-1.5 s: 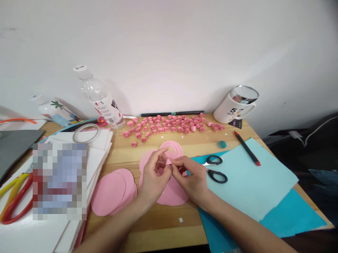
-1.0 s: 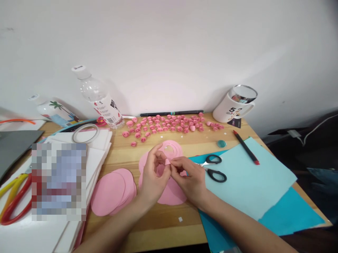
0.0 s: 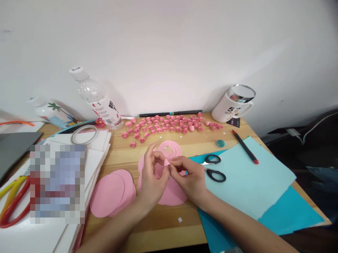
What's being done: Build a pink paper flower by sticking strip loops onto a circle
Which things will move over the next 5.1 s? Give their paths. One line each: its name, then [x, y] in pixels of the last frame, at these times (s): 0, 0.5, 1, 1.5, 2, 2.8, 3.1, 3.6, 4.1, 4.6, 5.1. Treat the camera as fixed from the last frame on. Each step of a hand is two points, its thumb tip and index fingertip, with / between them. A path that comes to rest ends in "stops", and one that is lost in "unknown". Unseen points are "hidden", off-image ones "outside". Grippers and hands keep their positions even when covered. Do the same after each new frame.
small rolled pink paper flower: [166, 163] [169, 159] [166, 159] [158, 159] hidden hidden hidden hidden hidden hidden hidden
thin roll of white double-sided tape: hidden hidden [160, 174] [162, 175] [154, 163] [154, 160] [152, 158] [153, 162] [159, 165] [160, 163] [160, 167]
black-handled scissors: [209, 167] [209, 167] [209, 167] [209, 167] [209, 167] [208, 161] [176, 173] [173, 171] [183, 163] [206, 168] [206, 174]
left hand: [168, 164]/[156, 142] [169, 164]/[173, 157] [163, 162]/[170, 158] [156, 156]/[162, 151] [147, 157]/[151, 149] [143, 154]/[145, 147] [141, 153]/[142, 146] [144, 156]/[146, 149] [151, 160]/[158, 153] [161, 162]/[167, 156] [164, 161]/[172, 159]
right hand: [173, 166]/[170, 169] [173, 163]/[172, 166] [173, 162]/[169, 159] [171, 176]/[164, 177] [166, 165]/[156, 162] [216, 167]/[207, 150] [182, 185]/[173, 161] [177, 179]/[165, 163] [193, 167]/[179, 158] [209, 169]/[203, 159] [205, 159]/[203, 163]

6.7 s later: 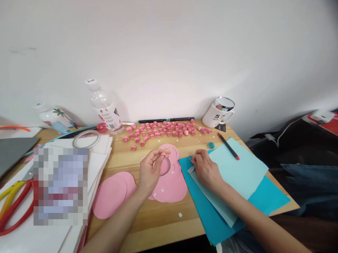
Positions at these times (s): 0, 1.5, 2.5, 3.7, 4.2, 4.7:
right hand: [194, 159]/[194, 162] [166, 153]/[167, 156] [169, 153]/[171, 154] [170, 155]/[167, 160] [176, 150]/[176, 153] [170, 154]/[168, 156]

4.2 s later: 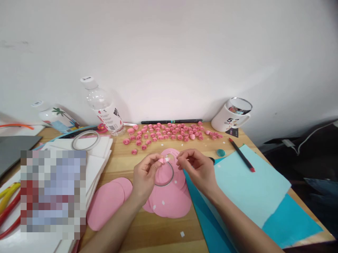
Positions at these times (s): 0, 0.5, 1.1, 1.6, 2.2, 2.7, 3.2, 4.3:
small rolled pink paper flower: [162, 160] [168, 166] [162, 160] [167, 164] [170, 165] [166, 165] [164, 165] [168, 139]
left hand: [161, 161]/[163, 161] [164, 165]/[170, 166] [164, 160]/[164, 159] [167, 164]/[168, 161] [171, 168]/[172, 165] [169, 165]/[168, 164] [167, 167]/[167, 165] [158, 161]/[162, 157]
right hand: [180, 159]/[180, 162] [173, 163]/[171, 165] [176, 165]/[174, 163] [176, 168]/[168, 166] [176, 166]/[171, 166] [169, 170]/[165, 162] [169, 169]/[166, 167] [169, 141]/[168, 142]

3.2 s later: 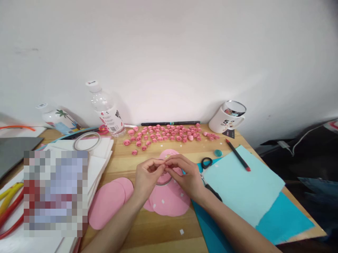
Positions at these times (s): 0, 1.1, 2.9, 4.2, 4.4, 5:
small rolled pink paper flower: [164, 164] [167, 139] hidden hidden hidden hidden
thin roll of white double-sided tape: [162, 174] [162, 174] [151, 171] [139, 172] stops
pink paper spiral strip: [170, 155] [170, 155] [170, 155] [165, 158] [161, 158] [168, 174]
left hand: [167, 166]/[167, 165] [158, 161]/[162, 157] [164, 172]/[169, 154] [159, 163]/[164, 155] [159, 157]/[162, 154] [167, 164]/[168, 165]
right hand: [169, 168]/[166, 166] [169, 142]/[167, 143] outside [180, 149]/[175, 147] [179, 153]/[171, 149] [173, 165]/[170, 160]

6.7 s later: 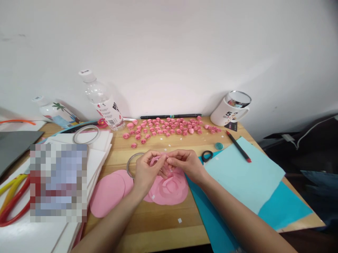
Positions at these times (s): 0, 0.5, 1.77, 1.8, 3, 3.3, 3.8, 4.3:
pink paper spiral strip: [171, 179] [171, 179] [171, 180] [171, 180] [174, 184] [176, 187] [174, 182] [176, 174]
left hand: [168, 156]/[163, 159] [168, 155]/[162, 158] [168, 156]/[165, 159] [168, 156]/[165, 159] [175, 165]/[174, 179] [179, 177]/[174, 184] [168, 157]/[168, 168] [167, 156]/[169, 168]
right hand: [168, 161]/[165, 159] [170, 157]/[163, 156] [171, 158]/[170, 150] [171, 158]/[170, 150] [169, 178]/[166, 156] [166, 195]/[160, 160] [170, 163]/[167, 156] [176, 152]/[175, 150]

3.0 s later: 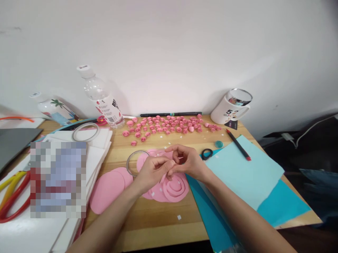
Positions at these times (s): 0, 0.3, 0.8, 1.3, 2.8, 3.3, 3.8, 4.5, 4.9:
pink paper spiral strip: [174, 181] [176, 184] [174, 179] [175, 172] [180, 167] [179, 166] [180, 166] [180, 166] [179, 163]
left hand: [175, 162]/[174, 177] [179, 174]/[174, 181] [168, 154]/[167, 165] [167, 153]/[169, 165] [163, 151]/[164, 164] [162, 151]/[165, 163] [164, 152]/[167, 158] [164, 152]/[168, 159] [165, 151]/[165, 163]
right hand: [169, 175]/[166, 153] [165, 192]/[159, 157] [169, 160]/[167, 153] [176, 149]/[175, 148] [176, 149]/[178, 148] [176, 149]/[175, 145] [176, 150]/[177, 148] [177, 150]/[179, 148] [178, 148]/[177, 145]

